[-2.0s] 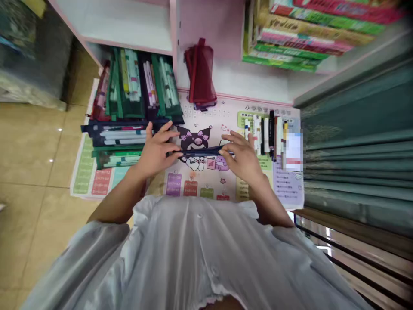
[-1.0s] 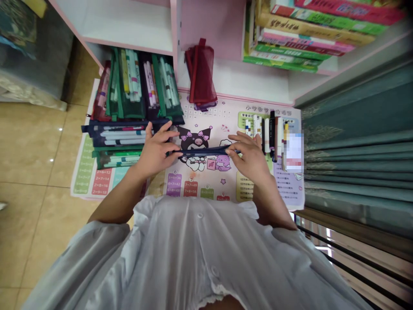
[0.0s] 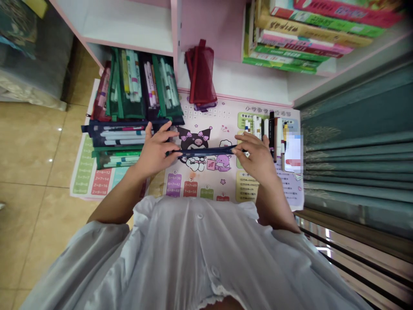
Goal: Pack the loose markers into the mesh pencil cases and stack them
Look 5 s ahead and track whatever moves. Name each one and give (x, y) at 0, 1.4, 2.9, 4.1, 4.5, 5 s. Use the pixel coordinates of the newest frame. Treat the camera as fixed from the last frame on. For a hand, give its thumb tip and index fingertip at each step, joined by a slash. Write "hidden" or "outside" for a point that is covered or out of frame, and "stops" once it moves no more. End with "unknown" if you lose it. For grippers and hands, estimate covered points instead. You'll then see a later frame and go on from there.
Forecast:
navy mesh pencil case: (206, 152) (208, 151) (201, 146) (130, 115) (129, 116) (135, 114)
green mesh pencil case: (168, 88) (168, 88) (168, 88) (168, 88) (181, 102) (180, 103)
left hand: (182, 152)/(177, 154) (182, 151)/(176, 153) (165, 147)/(163, 147) (90, 102)/(91, 110) (87, 101)/(88, 108) (98, 95)/(91, 94)
right hand: (234, 149)/(235, 155) (244, 147)/(244, 152) (227, 148)/(228, 146) (149, 101)/(158, 102) (148, 101)/(157, 100) (201, 107)/(205, 102)

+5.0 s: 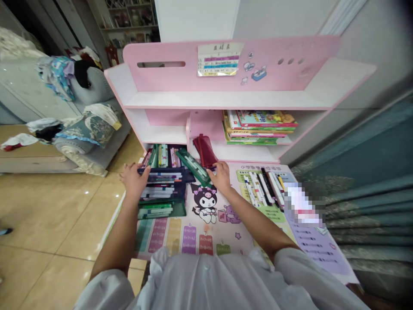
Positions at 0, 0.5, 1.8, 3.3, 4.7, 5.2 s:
navy mesh pencil case: (164, 176) (155, 175) stops
red mesh pencil case: (205, 151) (205, 151) (209, 149) (226, 198) (219, 195) (219, 195)
left hand: (148, 167)/(144, 166) (185, 176)/(182, 171) (209, 154)/(205, 152) (205, 199)/(204, 200) (241, 199)/(243, 204) (240, 199)/(242, 204)
right hand: (209, 169)/(211, 165) (202, 184)/(211, 176) (198, 187)/(205, 179) (245, 199)/(245, 196) (244, 203)/(243, 202) (243, 203)/(242, 201)

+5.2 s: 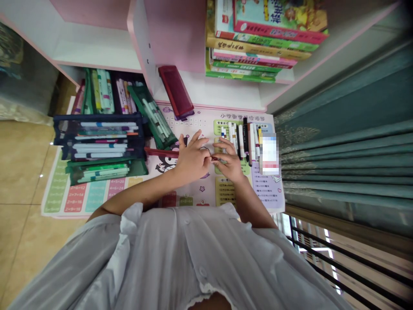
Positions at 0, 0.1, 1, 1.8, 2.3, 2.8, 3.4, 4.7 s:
red mesh pencil case: (181, 155) (181, 155) (181, 155) (184, 157) (185, 158) (186, 158) (188, 159) (190, 160)
left hand: (207, 157)/(208, 162) (206, 157)/(208, 162) (204, 157)/(205, 164) (197, 157)/(199, 162) (196, 157)/(198, 162) (192, 158)/(194, 163) (189, 158)/(191, 163) (181, 159)/(182, 163)

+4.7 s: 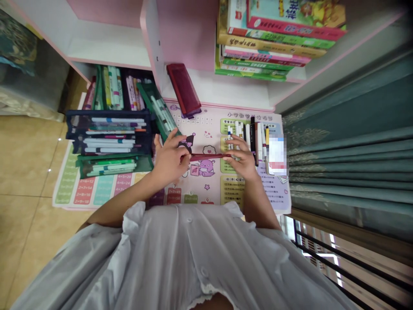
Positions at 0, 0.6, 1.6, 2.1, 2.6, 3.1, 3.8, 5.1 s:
left hand: (187, 155)/(188, 160) (183, 155)/(183, 159) (177, 155)/(177, 161) (173, 154)/(173, 160) (168, 153)/(167, 159) (164, 154)/(164, 160) (180, 156)/(176, 155) (185, 155)/(186, 160)
right hand: (223, 158)/(223, 156) (223, 157)/(223, 156) (223, 158)/(224, 156) (225, 157)/(226, 154) (225, 157)/(226, 154) (225, 157)/(226, 154) (225, 158)/(222, 157) (225, 138)/(226, 143)

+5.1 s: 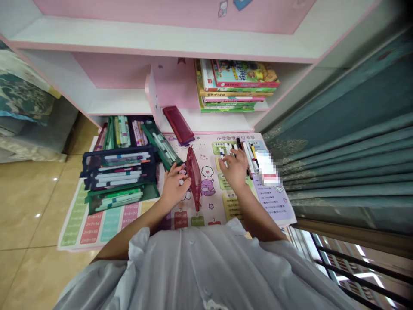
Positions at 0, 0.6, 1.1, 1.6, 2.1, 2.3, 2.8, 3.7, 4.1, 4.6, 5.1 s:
white marker with blue band: (223, 157) (221, 157) (196, 169) (192, 175) (192, 174) (192, 174) (192, 174) hidden hidden hidden hidden
white marker: hidden (226, 160) (226, 160) (226, 160) (226, 160) (227, 158) (220, 161) (192, 174) stops
right hand: (220, 159)/(221, 163) (221, 163)/(221, 166) (197, 176)/(201, 181) (189, 179)/(193, 181) (223, 160)/(224, 161) (228, 163)/(231, 163) (221, 166)/(223, 169) (192, 175)/(193, 176) (227, 158)/(229, 157) (228, 162)/(230, 163) (223, 163)/(224, 167)

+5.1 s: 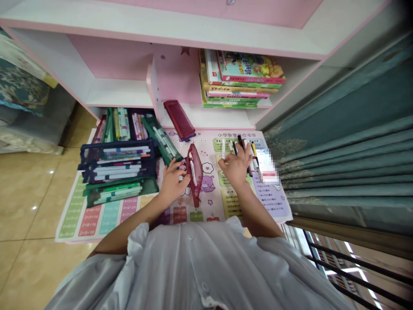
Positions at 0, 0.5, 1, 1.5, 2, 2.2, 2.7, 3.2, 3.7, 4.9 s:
white marker: (223, 152) (196, 164) (193, 166) (194, 169) (194, 169) (194, 169) (194, 169) hidden hidden hidden
white marker with yellow band: (232, 152) (232, 152) (232, 152) (232, 152) (232, 152) (230, 154) (212, 158) (192, 168) (194, 171) (194, 171)
black marker: (236, 152) (236, 152) (236, 152) (236, 152) (236, 152) (236, 152) (220, 156) (221, 159) hidden (218, 156)
right hand: (224, 160)/(225, 164) (199, 175)/(202, 179) (193, 172)/(195, 173) (201, 164)/(201, 165) (232, 160)/(235, 159) (231, 160)/(234, 161) (213, 165)/(215, 170) (192, 170)/(194, 174) (197, 163)/(198, 164) (218, 162)/(219, 166)

